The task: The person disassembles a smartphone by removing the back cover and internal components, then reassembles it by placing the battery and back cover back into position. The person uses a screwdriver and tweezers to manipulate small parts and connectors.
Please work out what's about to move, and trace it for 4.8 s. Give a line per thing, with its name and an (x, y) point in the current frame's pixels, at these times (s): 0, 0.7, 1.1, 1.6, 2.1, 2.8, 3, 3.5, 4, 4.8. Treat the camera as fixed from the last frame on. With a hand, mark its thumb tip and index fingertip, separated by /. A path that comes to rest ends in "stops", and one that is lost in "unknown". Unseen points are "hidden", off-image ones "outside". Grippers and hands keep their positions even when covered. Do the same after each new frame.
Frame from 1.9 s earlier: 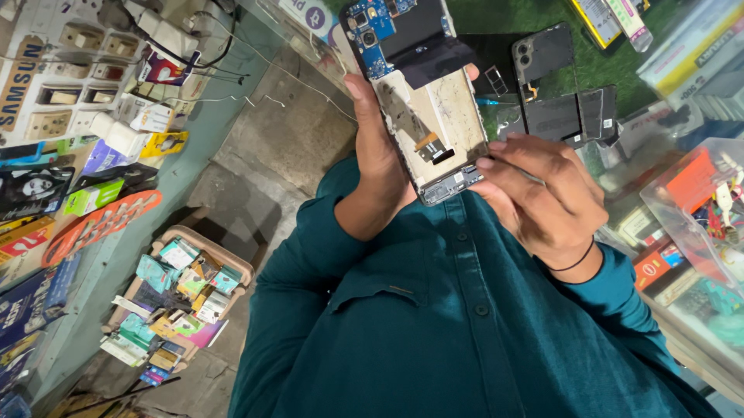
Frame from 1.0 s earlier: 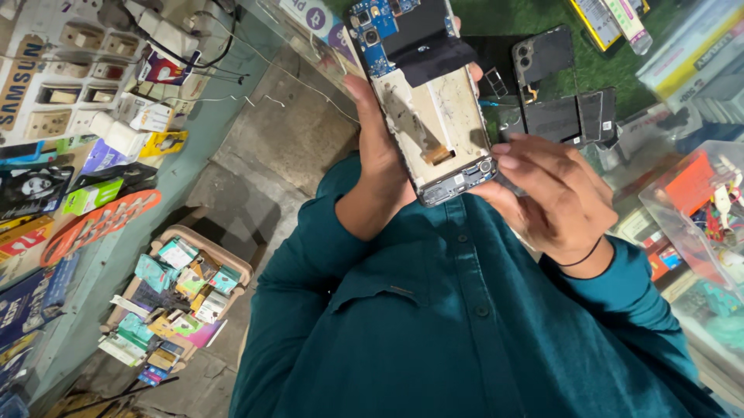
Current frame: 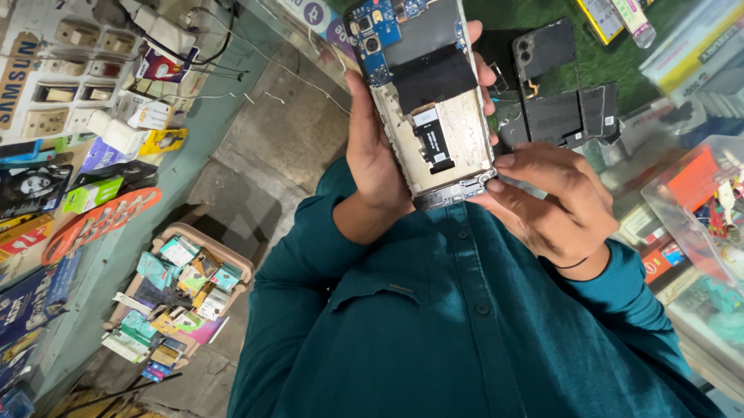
opened smartphone chassis: (425, 100) (432, 105) (427, 123) (424, 123) (410, 128) (429, 128) (429, 130) (428, 140) (423, 139) (440, 136)
small black speaker module: (453, 192) (444, 191) (434, 200) (427, 200) (413, 206) (429, 206) (427, 208) (421, 197) (417, 181) (438, 177)
left hand: (341, 76)/(464, 40) (365, 92)/(442, 43) (371, 111)/(440, 72) (368, 109)/(437, 90) (354, 113)/(420, 81) (378, 109)/(446, 90) (381, 109)/(450, 101) (385, 109)/(445, 118) (395, 99)/(440, 115) (405, 103)/(460, 109)
right hand: (470, 193)/(500, 186) (460, 196)/(478, 177) (452, 203)/(466, 186) (446, 203)/(457, 184) (433, 209)/(443, 196) (448, 214)/(459, 201) (446, 220)/(460, 206) (442, 216)/(457, 200) (437, 192)/(450, 182) (445, 187)/(459, 174)

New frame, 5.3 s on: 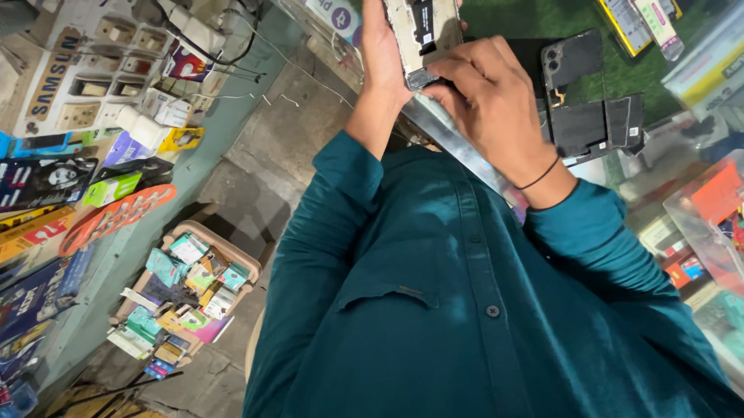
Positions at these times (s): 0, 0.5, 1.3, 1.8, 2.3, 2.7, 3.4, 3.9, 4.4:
opened smartphone chassis: (422, 21) (407, 22) (411, 40) (419, 41) (420, 36) (419, 31) (423, 28) (423, 20) (422, 17)
small black speaker module: (421, 79) (400, 79) (422, 88) (422, 94) (422, 89) (425, 91) (483, 76) (627, 8) (632, 13)
right hand: (434, 95)/(441, 73) (435, 93)/(413, 71) (460, 84)/(470, 71) (447, 94)/(453, 70) (443, 86)/(439, 70) (445, 95)/(444, 82) (496, 85)/(510, 69) (633, 35)/(643, 28) (639, 33)/(641, 31)

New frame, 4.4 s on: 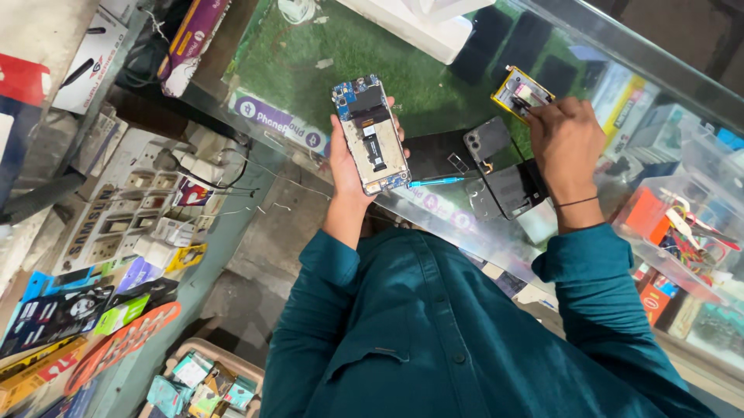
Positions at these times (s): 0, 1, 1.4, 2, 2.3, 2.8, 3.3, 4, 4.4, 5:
left hand: (331, 110)/(391, 94) (325, 111)/(384, 93) (319, 113)/(380, 93) (318, 111)/(380, 90) (317, 111)/(379, 92) (315, 114)/(378, 91) (322, 107)/(379, 88) (321, 104)/(373, 81) (323, 106)/(384, 86) (321, 109)/(384, 89)
right hand: (531, 115)/(532, 113) (518, 142)/(520, 134) outside outside outside outside (393, 125)/(393, 104) (384, 159)/(387, 152) (396, 174)/(399, 159) (393, 175)/(398, 164)

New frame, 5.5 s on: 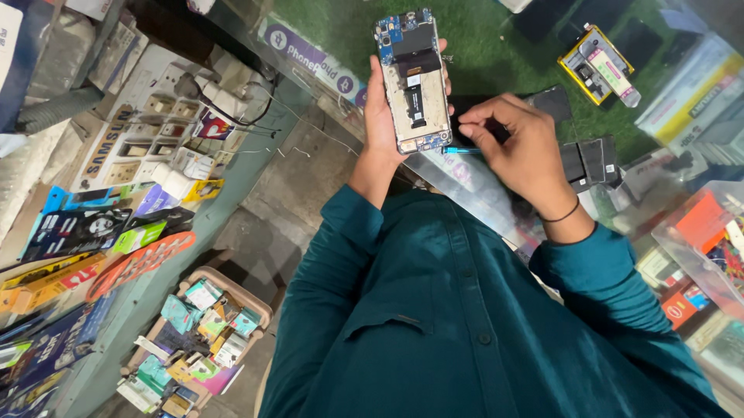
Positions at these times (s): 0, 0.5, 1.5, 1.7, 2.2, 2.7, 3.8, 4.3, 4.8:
opened smartphone chassis: (413, 81) (416, 81) (416, 82) (412, 81) (408, 81) (407, 81) (412, 97) (416, 107) (418, 119)
blue screwdriver: (462, 150) (462, 150) (462, 150) (462, 150) (460, 158) (490, 166) (550, 189) (561, 207) (569, 227)
left hand: (370, 52)/(442, 37) (374, 55)/(445, 41) (374, 53)/(446, 37) (370, 55)/(440, 37) (366, 57)/(436, 37) (364, 55)/(433, 35) (357, 73)/(437, 50) (351, 83)/(450, 55) (351, 97)/(454, 65)
right hand: (465, 127)/(469, 117) (444, 156)/(451, 136) (456, 143)/(465, 134) (519, 117)/(526, 118) (484, 173)/(480, 158) (492, 177)/(496, 160) (528, 181)/(532, 169) (540, 199)/(544, 183) (549, 215)/(556, 194)

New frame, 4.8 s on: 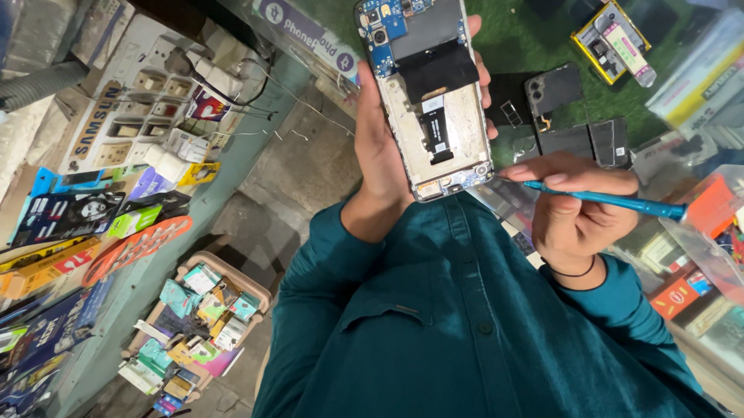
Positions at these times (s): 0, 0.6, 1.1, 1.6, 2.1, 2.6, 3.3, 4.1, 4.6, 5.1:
opened smartphone chassis: (425, 93) (421, 102) (420, 102) (418, 99) (416, 97) (417, 96) (421, 99) (432, 100) (439, 98) (444, 100)
blue screwdriver: (601, 199) (602, 174) (606, 165) (595, 150) (588, 145) (593, 146) (590, 206) (558, 141) (582, 141) (544, 188)
left hand: (354, 67)/(465, 33) (346, 86)/(456, 41) (348, 108)/(447, 43) (343, 104)/(453, 39) (343, 98)/(452, 33) (341, 91)/(451, 30) (343, 87)/(453, 34) (355, 83)/(471, 38) (366, 77)/(475, 43) (371, 78)/(479, 44)
right hand: (562, 195)/(569, 174) (632, 184)/(583, 204) (638, 169)/(592, 206) (629, 145)/(594, 185) (621, 143)/(587, 182) (623, 155)/(580, 184) (538, 199)/(554, 184) (558, 148)/(530, 151) (572, 151)/(551, 155) (504, 183)/(519, 162)

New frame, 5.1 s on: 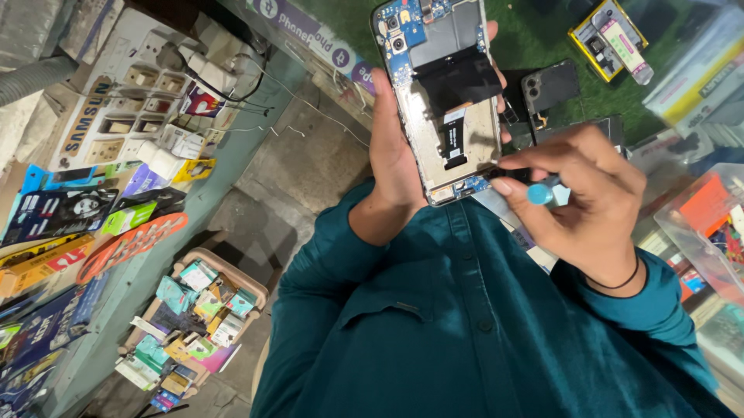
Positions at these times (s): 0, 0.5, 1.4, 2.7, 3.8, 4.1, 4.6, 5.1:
opened smartphone chassis: (442, 98) (438, 98) (440, 103) (459, 101) (450, 95) (453, 94) (456, 94) (461, 95)
blue screwdriver: (543, 190) (530, 221) (633, 176) (586, 153) (587, 117) (678, 109) (566, 192) (544, 222)
left hand: (367, 75)/(477, 40) (360, 81)/(469, 31) (364, 81)/(471, 43) (393, 58)/(502, 51) (391, 49)/(492, 44) (396, 51)/(494, 36) (392, 50)/(496, 41) (397, 52)/(503, 42)
right hand: (502, 182)/(517, 162) (491, 203)/(505, 171) (626, 196)/(558, 177) (591, 169)/(556, 167) (615, 117)/(560, 132) (666, 123)/(613, 140) (499, 199)/(534, 155) (496, 197)/(506, 177)

